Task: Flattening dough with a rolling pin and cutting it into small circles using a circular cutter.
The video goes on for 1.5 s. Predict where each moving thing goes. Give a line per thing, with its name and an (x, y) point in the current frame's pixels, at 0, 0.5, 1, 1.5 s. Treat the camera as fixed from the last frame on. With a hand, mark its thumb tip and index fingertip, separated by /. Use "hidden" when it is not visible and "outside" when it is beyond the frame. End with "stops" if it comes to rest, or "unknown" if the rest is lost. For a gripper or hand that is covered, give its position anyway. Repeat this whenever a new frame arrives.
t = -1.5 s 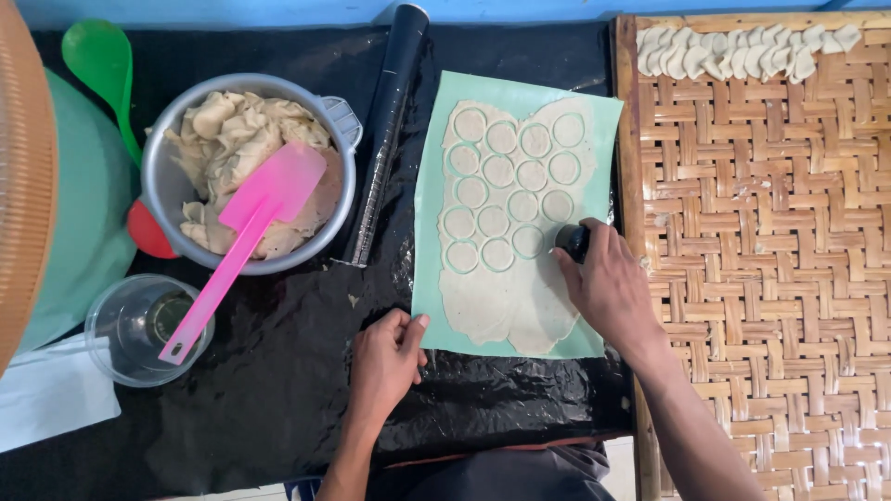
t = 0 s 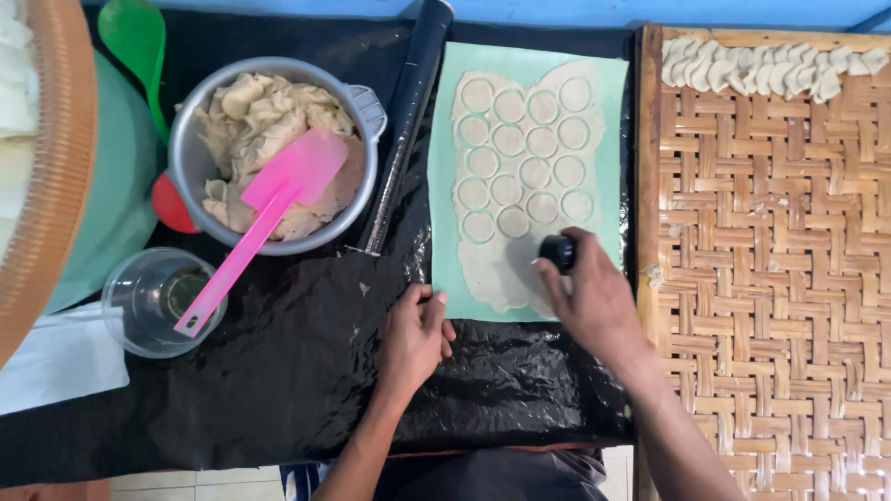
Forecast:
small black circular cutter: (557, 252) (493, 260) stops
left hand: (444, 295)/(445, 302) (459, 309)/(446, 330) stops
right hand: (545, 262)/(575, 232) (480, 278)/(504, 242) (470, 279)/(495, 246) (472, 275)/(501, 244)

